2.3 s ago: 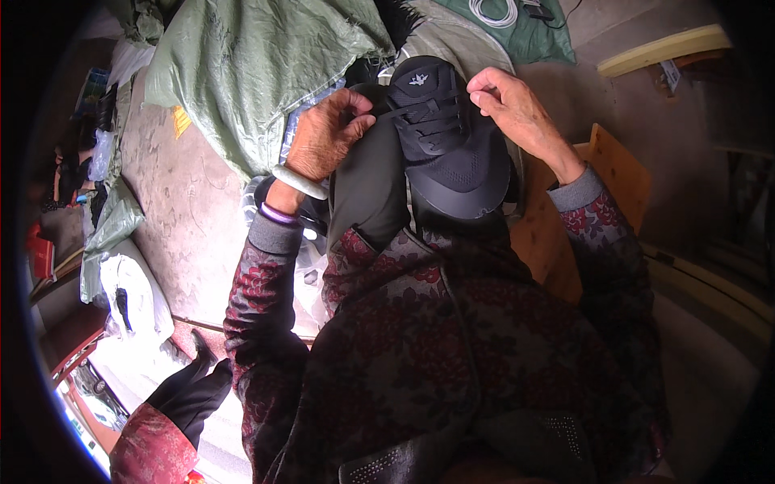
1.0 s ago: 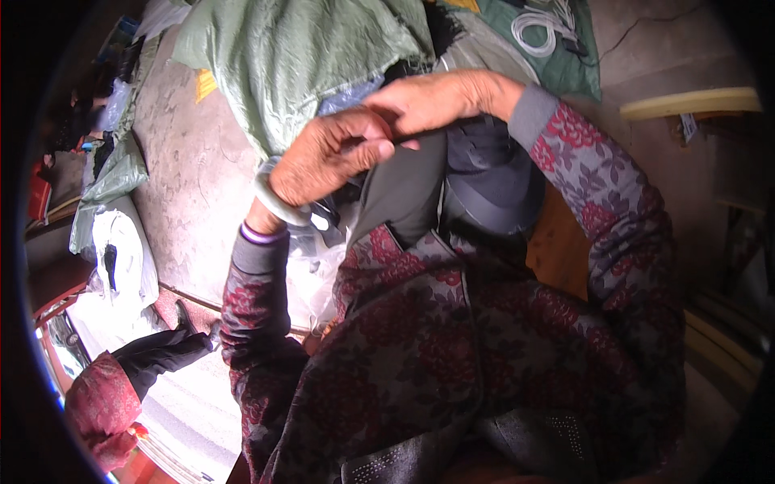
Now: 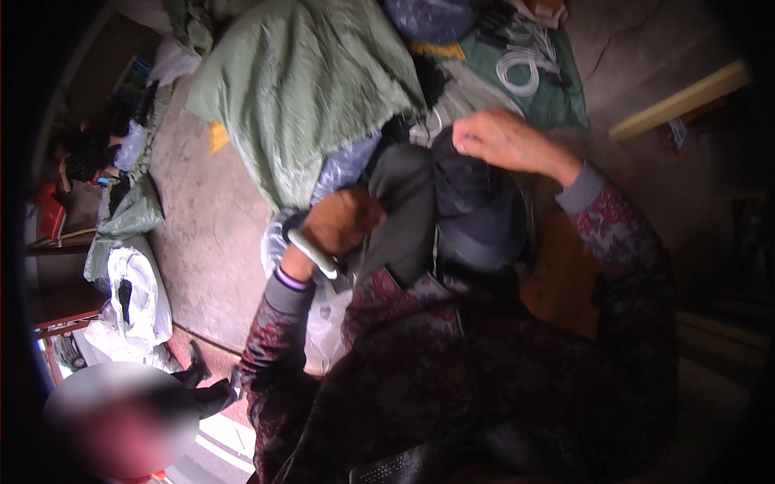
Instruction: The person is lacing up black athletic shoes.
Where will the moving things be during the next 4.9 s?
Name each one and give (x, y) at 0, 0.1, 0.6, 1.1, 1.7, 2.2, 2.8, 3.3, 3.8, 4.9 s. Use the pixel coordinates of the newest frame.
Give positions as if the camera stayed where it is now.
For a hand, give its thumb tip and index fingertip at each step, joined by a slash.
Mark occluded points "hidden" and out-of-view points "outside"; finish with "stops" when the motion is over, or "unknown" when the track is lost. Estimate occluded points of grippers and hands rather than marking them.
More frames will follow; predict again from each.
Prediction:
black shoelace: (454, 172) (450, 174) (449, 176) (453, 182) (458, 188) (458, 188) (461, 187) (459, 185) (463, 184) (479, 165)
left hand: (379, 216)/(377, 211) (392, 193)/(392, 176) (425, 178)/(425, 178) (436, 184)/(433, 183) (441, 186)/(437, 183) (439, 184)/(436, 182) (441, 177)/(437, 176) (439, 176)/(431, 173) (427, 177)/(426, 174) (429, 173)/(429, 172)
right hand: (462, 145)/(467, 144) (458, 149)/(464, 145) (452, 162)/(454, 158) (457, 169)/(477, 166) (470, 172)/(472, 169) (465, 168)/(465, 163) (463, 167)/(463, 164) (458, 163)/(460, 161) (471, 149)/(471, 147) (607, 55)/(612, 56)

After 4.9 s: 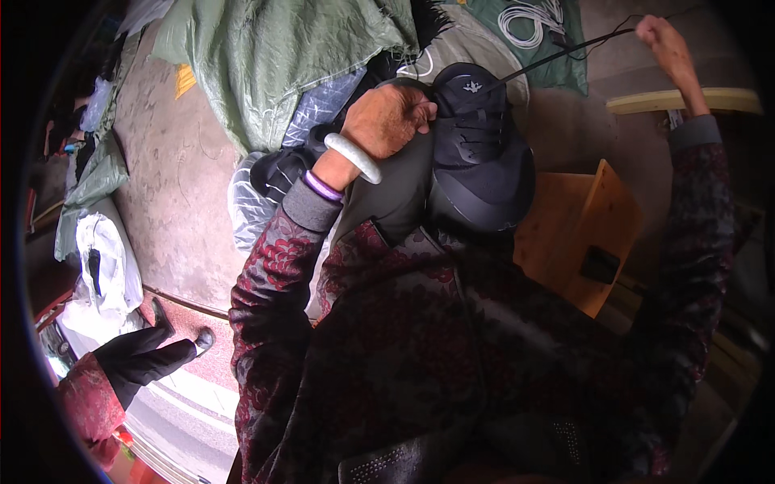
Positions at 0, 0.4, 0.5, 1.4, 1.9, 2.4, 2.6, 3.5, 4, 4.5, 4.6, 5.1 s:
black athletic shoe: (481, 148) (479, 147) (483, 145) (482, 153) (478, 155) (473, 157) (469, 160) (481, 164) stops
black shoelace: (482, 111) (470, 115) (474, 120) (486, 105) (480, 114) (480, 124) (471, 129) (479, 130) (484, 129) (479, 131) stops
left hand: (426, 114)/(425, 113) (424, 119)/(420, 115) (433, 118)/(432, 111) (472, 102)/(483, 95) (475, 100)/(477, 93) (472, 106)/(474, 100) (468, 107)/(471, 102) (476, 110)/(479, 101) stops
right hand: (636, 32)/(640, 34) (594, 60)/(589, 55) (567, 85)/(560, 81) (569, 72)/(569, 69) (612, 105)/(609, 99) (527, 97)/(515, 97) (507, 119)/(500, 121) (511, 113)/(512, 115) stops

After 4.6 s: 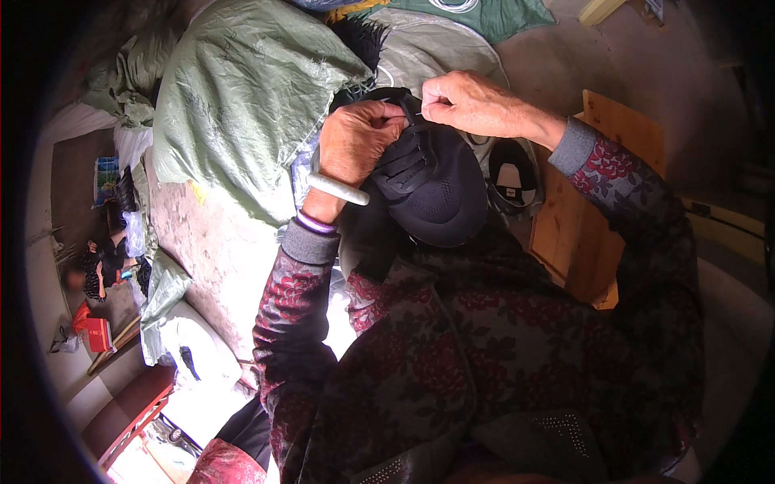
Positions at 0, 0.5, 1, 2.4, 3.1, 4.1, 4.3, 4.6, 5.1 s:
black athletic shoe: (429, 169) (430, 170) (431, 172) (422, 173) (416, 163) (414, 163) (416, 163) (413, 164) (403, 167)
black shoelace: (409, 145) (410, 146) (412, 148) (408, 147) (390, 136) (394, 131) (397, 131) (393, 135) (385, 137)
left hand: (399, 127)/(396, 114) (400, 128)/(397, 115) (400, 127)/(398, 114) (396, 120)/(393, 112) (267, 194)/(267, 195) (350, 148)/(348, 143) (349, 148)/(349, 147) (339, 159)/(340, 162) (304, 190)/(305, 193)
right hand: (432, 111)/(438, 110) (430, 112)/(439, 112) (424, 115)/(436, 118) (413, 124)/(430, 131) (421, 114)/(435, 115) (443, 103)/(429, 72) (433, 100)/(429, 74) (428, 97)/(437, 90) (428, 116)/(416, 98)

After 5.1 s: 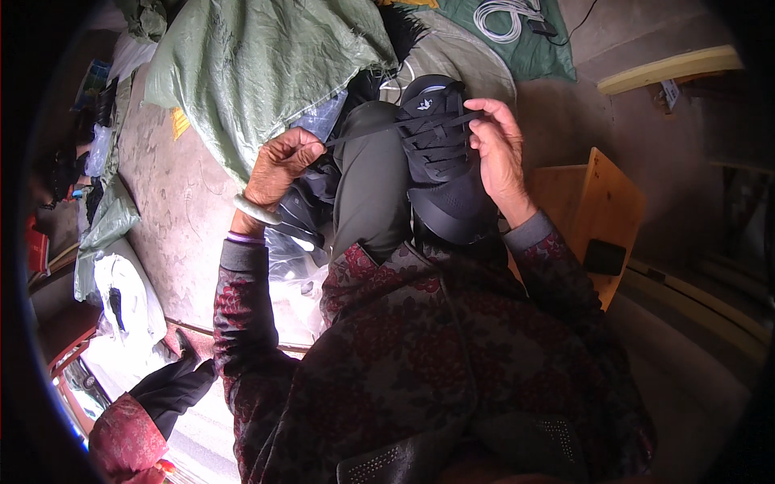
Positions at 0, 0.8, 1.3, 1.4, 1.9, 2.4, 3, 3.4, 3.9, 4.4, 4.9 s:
black shoelace: (429, 126) (427, 122) (430, 125) (432, 126) (418, 125) (446, 136) (435, 143) (429, 136) (423, 133) (433, 127) (431, 144)
left hand: (320, 148)/(318, 152) (353, 130)/(350, 143) (356, 131)/(349, 143) (358, 132)/(349, 142) (357, 143)/(354, 130) (420, 144)/(415, 131) (423, 147)/(419, 137) (402, 170)/(390, 168) (365, 138)/(370, 117) (382, 134)/(388, 131) (369, 162)/(367, 166)
right hand: (476, 122)/(471, 102) (373, 119)/(343, 118) (400, 99)/(401, 100) (403, 98)/(403, 99) (432, 119)/(438, 120) (465, 106)/(462, 89) (437, 140)/(446, 89) unknown

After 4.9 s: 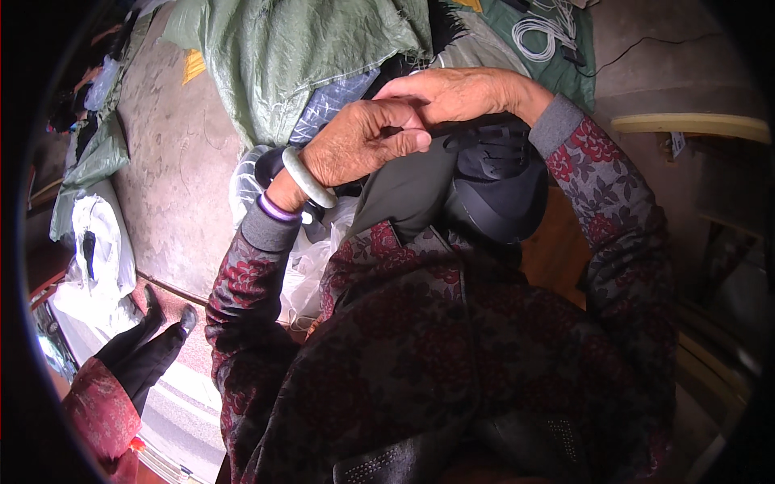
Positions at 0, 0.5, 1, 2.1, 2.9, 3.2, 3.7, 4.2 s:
black shoelace: (484, 142) (481, 135) (481, 131) (476, 136) (476, 139) (482, 140) (486, 126) (493, 127)
left hand: (422, 143)/(415, 148) (425, 148)/(411, 148) (453, 123)/(450, 114) (449, 128)/(450, 123) (449, 123)/(446, 123) (456, 119)/(446, 116) (445, 106)/(446, 108) (443, 120)/(458, 108)
right hand: (408, 125)/(381, 112) (473, 102)/(474, 99) (472, 104)/(479, 104) (478, 110)/(481, 110) (473, 113)/(471, 108) (472, 111)/(472, 110) (564, 44)/(569, 44) (513, 92)/(510, 92)

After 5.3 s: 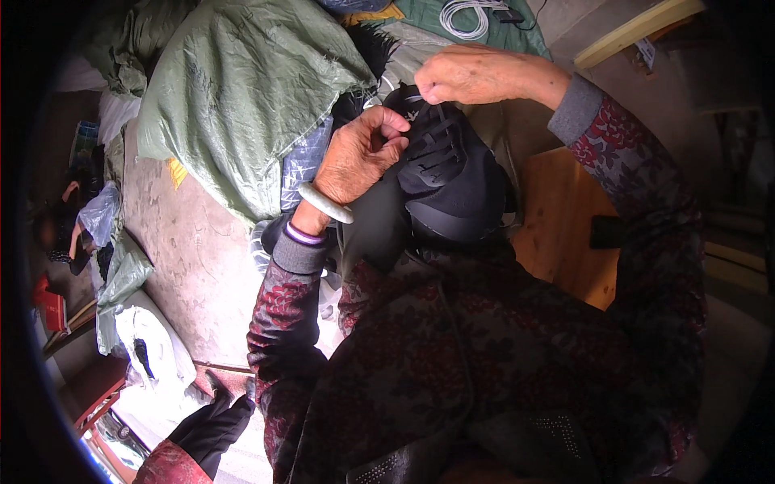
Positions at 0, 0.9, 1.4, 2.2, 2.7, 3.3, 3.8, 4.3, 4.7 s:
left hand: (402, 146)/(402, 133) (406, 182)/(401, 174) (390, 163)/(394, 169) (413, 121)/(415, 111) (428, 118)/(425, 110) (427, 118)/(427, 110) (432, 118)/(428, 106) (429, 116)/(428, 109) (412, 118)/(409, 110)
right hand: (433, 97)/(444, 94) (468, 87)/(474, 85) (473, 72)/(485, 78) (481, 46)/(473, 44) (453, 101)/(454, 102) (459, 109)/(465, 110) (447, 111)/(451, 115) (446, 110)/(452, 112) (462, 70)/(450, 72)

